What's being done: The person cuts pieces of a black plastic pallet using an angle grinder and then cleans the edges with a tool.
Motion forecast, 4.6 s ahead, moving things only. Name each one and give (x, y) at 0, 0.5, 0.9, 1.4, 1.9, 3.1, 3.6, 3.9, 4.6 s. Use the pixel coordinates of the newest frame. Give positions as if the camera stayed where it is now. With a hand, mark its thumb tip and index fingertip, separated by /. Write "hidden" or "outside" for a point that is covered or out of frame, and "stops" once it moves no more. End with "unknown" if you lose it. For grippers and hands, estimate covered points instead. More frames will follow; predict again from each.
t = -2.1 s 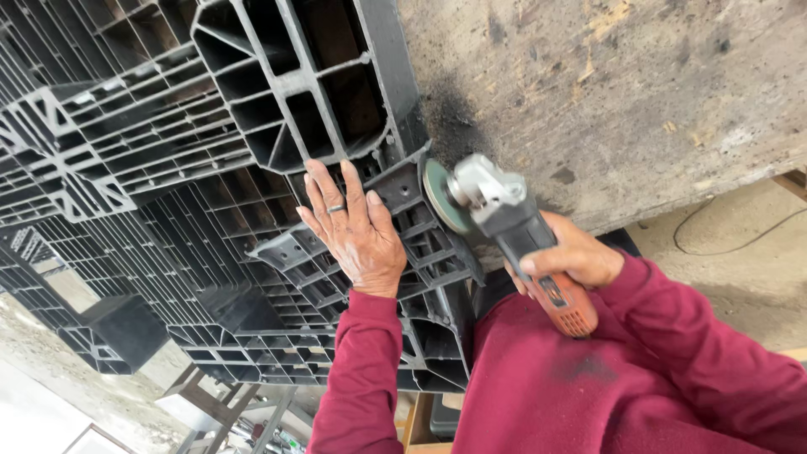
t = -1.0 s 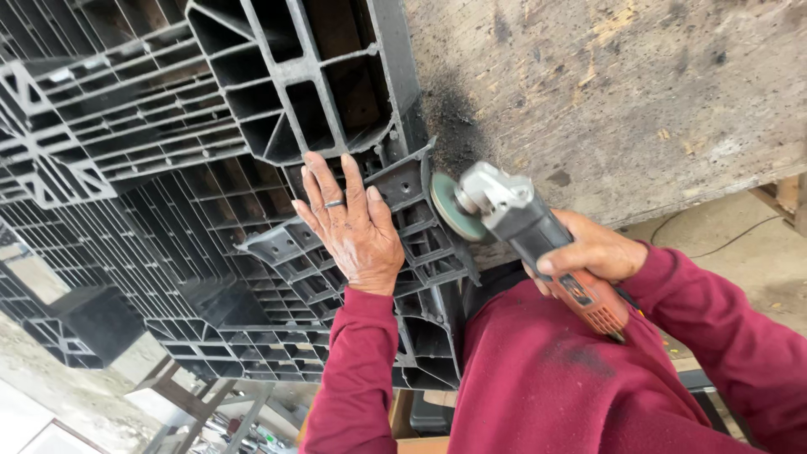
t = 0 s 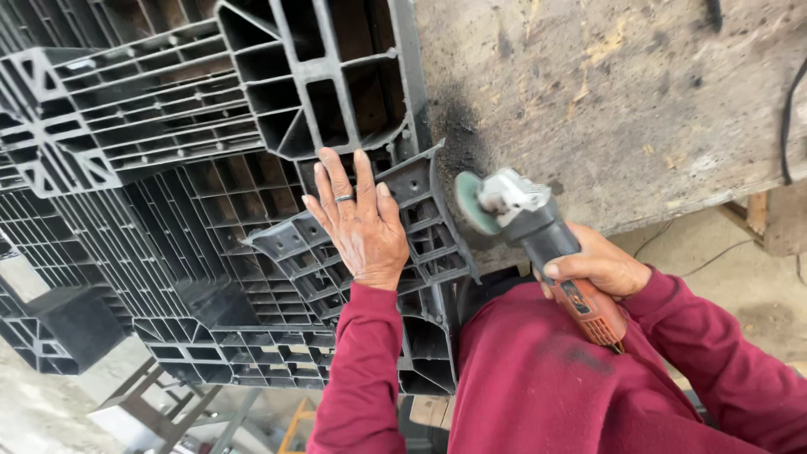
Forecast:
angle grinder with green disc: (545, 242) (687, 202) (665, 194) (665, 177) (635, 184) (503, 119) (491, 111) (492, 106) (495, 117)
cut black plastic pallet piece: (368, 235) (387, 220) (383, 218) (375, 214) (366, 264) (286, 195) (302, 198) stops
left hand: (381, 185)/(359, 149) (478, 267)/(434, 203) (476, 254)/(422, 195) (462, 258)/(417, 194) (424, 289)/(404, 222) (323, 193)/(323, 128) (335, 204)/(341, 140) (333, 200)/(342, 139) (336, 207)/(341, 140)
right hand: (549, 269)/(531, 247) (685, 248)/(663, 227) (671, 236)/(653, 205) (667, 215)/(650, 190) (633, 224)/(623, 188) (498, 165)/(522, 110) (485, 157)/(514, 92) (484, 154)/(509, 82) (488, 164)/(515, 93)

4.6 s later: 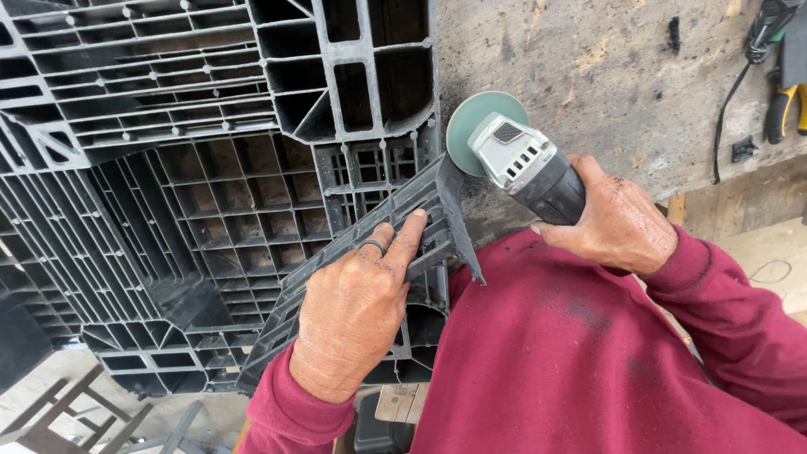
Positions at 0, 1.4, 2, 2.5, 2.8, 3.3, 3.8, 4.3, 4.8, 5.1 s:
angle grinder with green disc: (547, 184) (554, 204) (548, 195) (550, 200) (561, 193) (570, 204) (570, 213) (558, 204) (550, 188) (555, 198)
right hand: (541, 230)/(566, 162) (544, 247)/(573, 192) (539, 239)/(567, 178) (538, 240)/(570, 187) (547, 235)/(582, 184) (557, 243)/(590, 191) (553, 251)/(591, 201) (541, 246)/(574, 189) (539, 233)/(573, 176) (543, 241)/(573, 186)

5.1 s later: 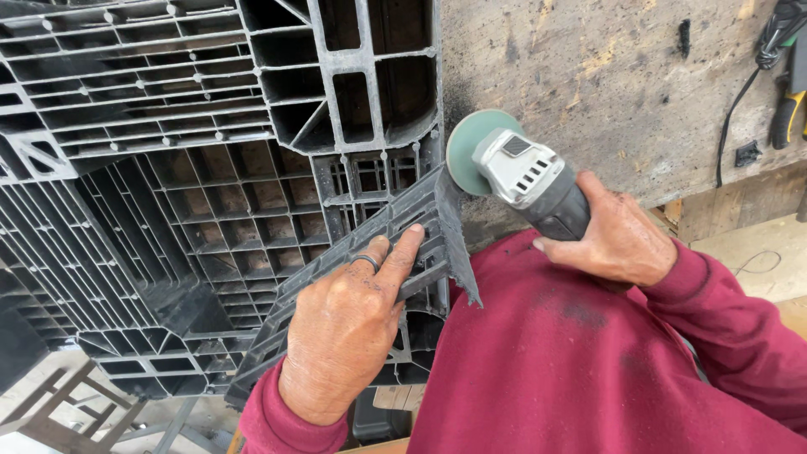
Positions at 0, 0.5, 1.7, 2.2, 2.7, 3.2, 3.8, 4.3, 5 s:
angle grinder with green disc: (555, 202) (571, 204) (573, 197) (591, 187) (616, 200) (641, 199) (644, 195) (641, 182) (580, 171)
cut black plastic pallet piece: (359, 282) (361, 275) (367, 269) (365, 238) (344, 166) (351, 170) (345, 196) (324, 157) (409, 161)
left hand: (396, 297)/(412, 227) (393, 291)/(405, 221) (392, 288)/(406, 221) (374, 246)/(380, 203) (347, 119)/(338, 111) (382, 115)/(376, 105) (309, 200)/(240, 218) (319, 183)/(316, 178) (418, 210)/(413, 201)
right hand: (544, 245)/(574, 190) (556, 248)/(590, 198) (562, 242)/(582, 184) (580, 230)/(595, 169) (603, 238)/(612, 189) (632, 236)/(630, 201) (634, 233)/(631, 196) (629, 221)/(628, 193) (572, 214)/(583, 159)

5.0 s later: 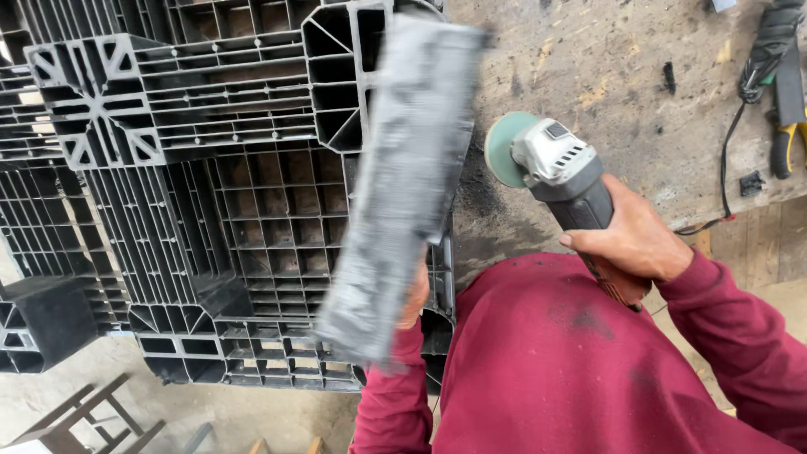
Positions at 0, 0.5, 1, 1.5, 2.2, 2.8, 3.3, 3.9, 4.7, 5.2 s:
angle grinder with green disc: (576, 197) (551, 189) (572, 219) (573, 218) (553, 202) (568, 197) (577, 183) (569, 199) (568, 195) (546, 172)
cut black plastic pallet piece: (401, 189) (419, 185) (447, 237) (443, 238) (440, 236) (424, 220) (418, 210) (429, 226) (338, 208) (364, 217)
left hand: (409, 233)/(404, 225) (413, 238)/(403, 226) (424, 234)/(405, 201) (418, 220)/(401, 194) (416, 221)/(401, 194) (408, 207)/(389, 194) (390, 214)/(340, 199) (385, 199)/(367, 220) (340, 136)/(305, 137) (359, 143)/(320, 150)
right hand: (568, 238)/(580, 185) (544, 231)/(564, 181) (556, 240)/(574, 222) (554, 235)/(577, 229) (553, 226)/(548, 196) (557, 240)/(576, 183) (566, 225)/(588, 173) (547, 226)/(579, 195) (559, 235)/(582, 187) (531, 223)/(562, 174)

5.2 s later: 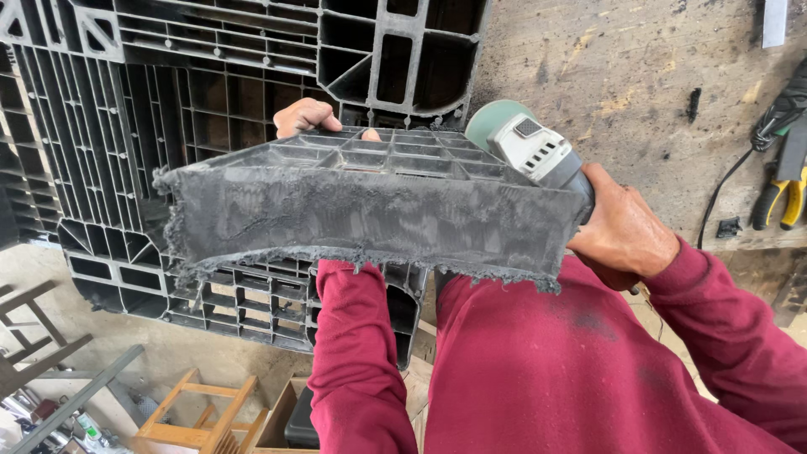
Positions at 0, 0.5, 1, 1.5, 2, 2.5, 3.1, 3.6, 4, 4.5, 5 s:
angle grinder with green disc: (565, 180) (567, 178) (586, 215) (570, 206) (575, 244) (571, 233) (545, 228) (552, 232) (555, 211) (545, 198) (552, 247)
cut black plastic pallet piece: (372, 202) (372, 201) (352, 189) (351, 196) (364, 172) (382, 160) (334, 157) (343, 158) (344, 182) (334, 176) (335, 174)
left hand: (381, 117)/(331, 115) (385, 121)/(333, 116) (378, 113)/(328, 104) (375, 121)/(328, 114) (373, 129)/(342, 112) (393, 152)/(383, 123) (374, 159)/(360, 129) (376, 153)/(359, 122) (342, 146)/(306, 118) (344, 148)/(305, 117) (334, 145)/(367, 157)
right hand: (543, 232)/(577, 185) (544, 230)/(576, 186) (560, 250)/(590, 202) (548, 243)/(573, 187) (554, 282)/(586, 231) (547, 269)/(579, 227) (529, 269)/(561, 215) (529, 270)/(566, 216) (534, 254)/(564, 195) (521, 240)/(548, 184) (533, 287)/(560, 237)

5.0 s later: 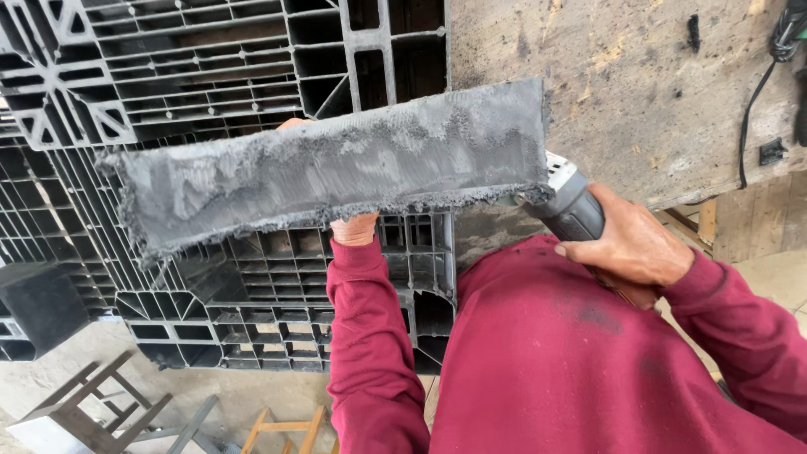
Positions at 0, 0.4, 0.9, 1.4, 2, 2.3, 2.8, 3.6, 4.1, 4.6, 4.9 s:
angle grinder with green disc: (570, 207) (551, 196) (556, 179) (595, 195) (555, 168) (552, 182) (571, 214) (554, 203) (574, 197) (565, 168) (569, 165)
cut black plastic pallet piece: (338, 168) (319, 170) (315, 186) (342, 152) (396, 207) (420, 202) (483, 227) (456, 233) (471, 240) (443, 228) (447, 226)
left hand: (334, 139)/(366, 144) (366, 147)/(335, 124) (348, 149)/(299, 136) (379, 205)/(357, 202) (427, 253)/(418, 246) (442, 232)/(430, 219) (438, 239)/(428, 217) (433, 243)/(418, 224) (441, 241)/(423, 225) (431, 234)/(418, 218) (440, 238)/(420, 217)
right hand: (555, 250)/(578, 195) (543, 241)/(559, 180) (551, 230)/(565, 173) (584, 241)/(599, 187) (555, 219)/(575, 151) (548, 232)/(570, 172) (542, 244)/(560, 180) (538, 237)/(564, 175) (553, 224)/(568, 195) (551, 215)/(582, 147) (548, 206)/(583, 142)

